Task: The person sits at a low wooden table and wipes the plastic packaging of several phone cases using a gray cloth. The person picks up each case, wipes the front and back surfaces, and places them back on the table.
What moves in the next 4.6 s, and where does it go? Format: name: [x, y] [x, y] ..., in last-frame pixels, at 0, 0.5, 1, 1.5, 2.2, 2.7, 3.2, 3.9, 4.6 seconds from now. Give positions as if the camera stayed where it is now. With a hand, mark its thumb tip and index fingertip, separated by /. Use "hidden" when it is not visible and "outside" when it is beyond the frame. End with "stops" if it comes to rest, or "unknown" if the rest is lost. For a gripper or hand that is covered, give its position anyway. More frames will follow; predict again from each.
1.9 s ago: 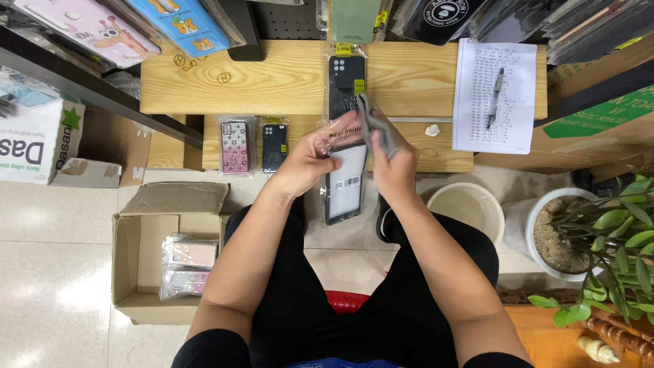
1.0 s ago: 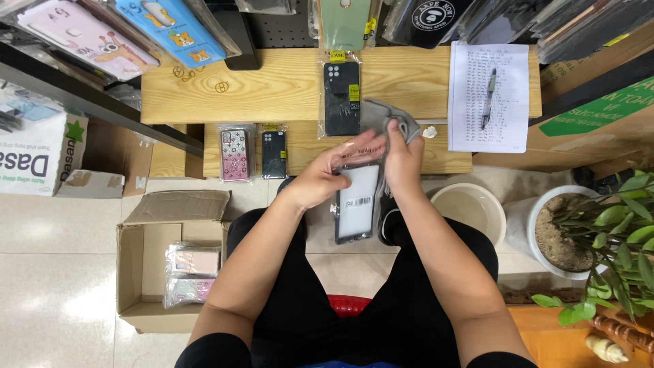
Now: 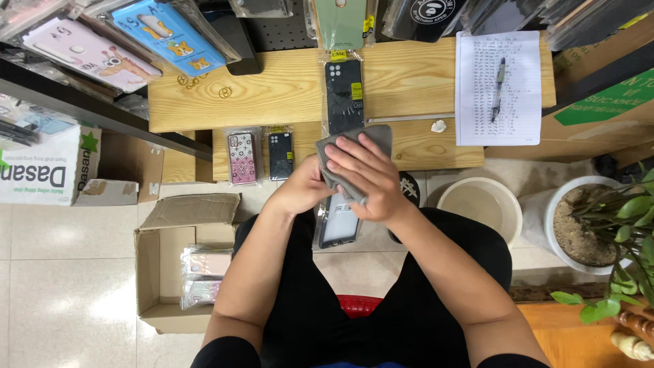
gray cloth: [353, 156] [386, 141] [359, 142] [387, 136] [356, 144] [369, 136] [396, 123] [376, 132] [378, 162]
brown phone case in plastic packaging: [337, 213] [324, 182] [340, 180] [329, 153] [351, 200] [362, 196] [360, 190] [347, 193] [337, 126]
left hand: [344, 191]/[354, 168] [319, 147]/[320, 115] [346, 152]/[351, 148] [325, 137]/[322, 121] [354, 164]/[342, 110] [352, 189]/[360, 133] [347, 181]/[358, 125] [336, 175]/[344, 123] [326, 143]/[326, 126]
right hand: [334, 191]/[326, 169] [382, 131]/[384, 133] [348, 165]/[337, 148] [393, 137]/[385, 138] [336, 171]/[337, 137] [368, 142]/[369, 112] [396, 126]/[383, 115] [373, 142]/[365, 139] [358, 148]/[363, 143]

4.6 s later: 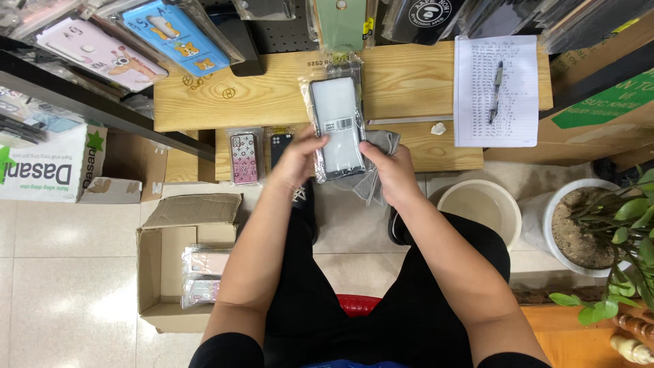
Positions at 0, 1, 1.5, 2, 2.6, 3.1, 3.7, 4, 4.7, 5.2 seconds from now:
gray cloth: [376, 162] [369, 123] [426, 104] [441, 109] [422, 118] [347, 137] [360, 138] [359, 159] [351, 140] [352, 128]
brown phone case in plastic packaging: [336, 127] [362, 168] [391, 172] [352, 111] [343, 93] stops
left hand: [326, 144]/[326, 127] [351, 149]/[380, 148] [392, 195]/[402, 156] [337, 122]/[340, 102] [345, 111]/[333, 88] [324, 127]/[321, 131] [347, 136]/[340, 119] [362, 163]/[359, 156] [328, 128]/[326, 134] [364, 160]/[363, 155]
right hand: [357, 149]/[361, 143] [362, 143]/[367, 106] [446, 88]/[435, 99] [479, 93]/[457, 92] [456, 103]/[433, 100] [379, 136]/[378, 131] [387, 134]/[392, 136] [363, 156]/[365, 153] [384, 149]/[381, 138] [380, 124]/[340, 146]

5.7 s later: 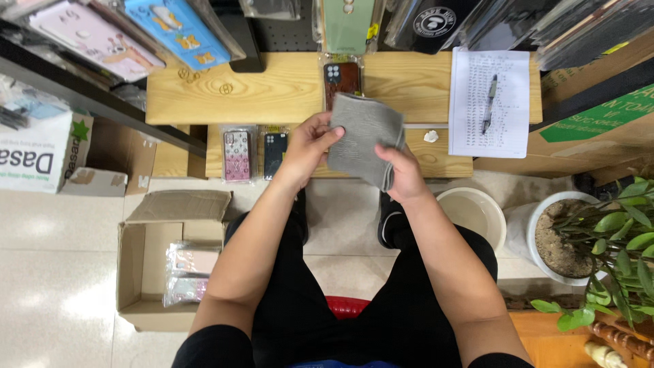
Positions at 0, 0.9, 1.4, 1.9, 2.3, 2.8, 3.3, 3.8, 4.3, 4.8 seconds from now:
gray cloth: [366, 138] [389, 163] [394, 148] [390, 175] [379, 179] [374, 183] [376, 180] [373, 174] [396, 155] [401, 138]
navy phone case in plastic packaging: [275, 153] [275, 153] [275, 153] [270, 154] [274, 157] [289, 156] [297, 156] [299, 150] [282, 154] [351, 134]
left hand: [346, 134]/[342, 120] [362, 152]/[354, 128] [278, 122]/[281, 116] [266, 173]/[273, 180] [271, 175]/[269, 185] [286, 176]/[286, 186] [305, 178]/[283, 154] [316, 174]/[291, 146] [290, 178]/[269, 152] [359, 161]/[356, 149]
right hand: [378, 148]/[369, 128] [410, 155]/[385, 131] [402, 167]/[397, 150] [402, 169]/[392, 167] [384, 171]/[389, 162] [379, 177]/[388, 167] [382, 172]/[387, 159] [372, 165]/[382, 161] [400, 147]/[404, 148] [413, 134]/[400, 126]

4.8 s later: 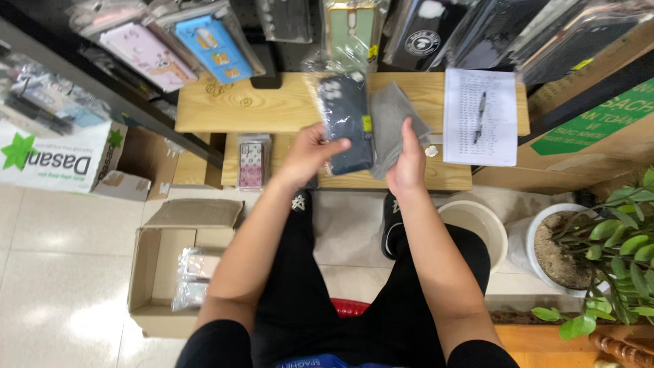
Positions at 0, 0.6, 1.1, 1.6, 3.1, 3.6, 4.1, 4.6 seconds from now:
gray cloth: [393, 125] [391, 112] [344, 132] [321, 161] [340, 164] [367, 154] [368, 155] [349, 167]
navy phone case in plastic packaging: [345, 121] [367, 145] [347, 104] [307, 92] [280, 87] [314, 98] [316, 105] [292, 99]
left hand: [352, 146]/[349, 135] [376, 165]/[378, 120] [310, 121]/[344, 116] [288, 98]/[294, 76] [255, 94]/[266, 73] [336, 130]/[334, 123] [342, 129]/[339, 121] [321, 118]/[319, 117]
right hand: [405, 121]/[393, 114] [377, 145]/[385, 92] [326, 175]/[325, 133] [318, 195]/[304, 164] [355, 155]/[348, 147] [380, 160]/[370, 147] [378, 164]/[372, 156] [354, 166]/[357, 153]

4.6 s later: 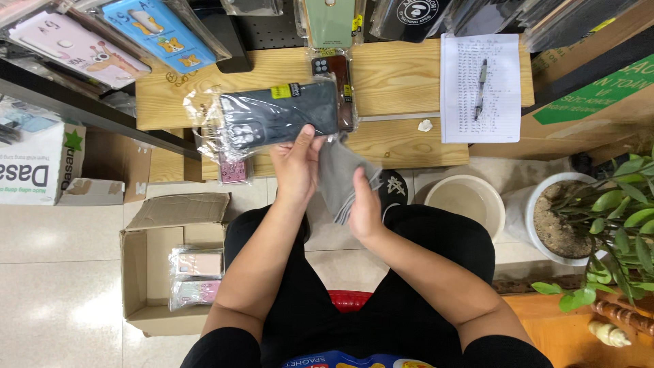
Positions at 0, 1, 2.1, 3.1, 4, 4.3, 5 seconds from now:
gray cloth: [345, 176] [354, 160] [335, 162] [341, 170] [394, 121] [349, 151] [372, 152]
navy phone case in plastic packaging: [278, 114] [300, 108] [327, 115] [336, 123] [351, 155] [335, 146] [316, 132]
left hand: [313, 129]/[310, 128] [309, 142]/[302, 117] [312, 133]/[340, 125] [313, 134]/[340, 131] [344, 155]/[361, 133] [322, 149]/[349, 143] [312, 122]/[299, 96]
right hand: [350, 175]/[354, 160] [356, 171]/[348, 136] [313, 198]/[310, 161] [330, 205]/[323, 161] [404, 141]/[406, 112] [340, 194]/[332, 147] [385, 159]/[387, 136]

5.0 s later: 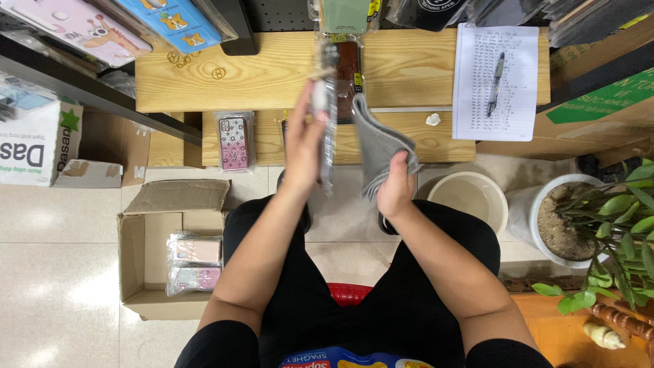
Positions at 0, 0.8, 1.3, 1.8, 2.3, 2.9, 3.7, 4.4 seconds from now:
gray cloth: [382, 146] [338, 196] [341, 189] [366, 159] [387, 136] [368, 153] [358, 137] [375, 134]
navy phone case in plastic packaging: [326, 123] [306, 118] [305, 115] [341, 129] [341, 137] [342, 140] [350, 176] [345, 160]
left hand: [323, 112]/[309, 83] [305, 105]/[285, 81] [299, 102]/[281, 80] [334, 136]/[319, 104] [342, 132]/[323, 101] [341, 143]/[328, 105] [363, 159]/[368, 151] [355, 161]/[364, 141]
right hand: [396, 154]/[399, 129] [352, 219]/[319, 186] [349, 192]/[346, 206] [372, 175]/[356, 132] [399, 144]/[398, 124] [377, 169]/[353, 124] [348, 175]/[337, 138] [375, 150]/[364, 119]

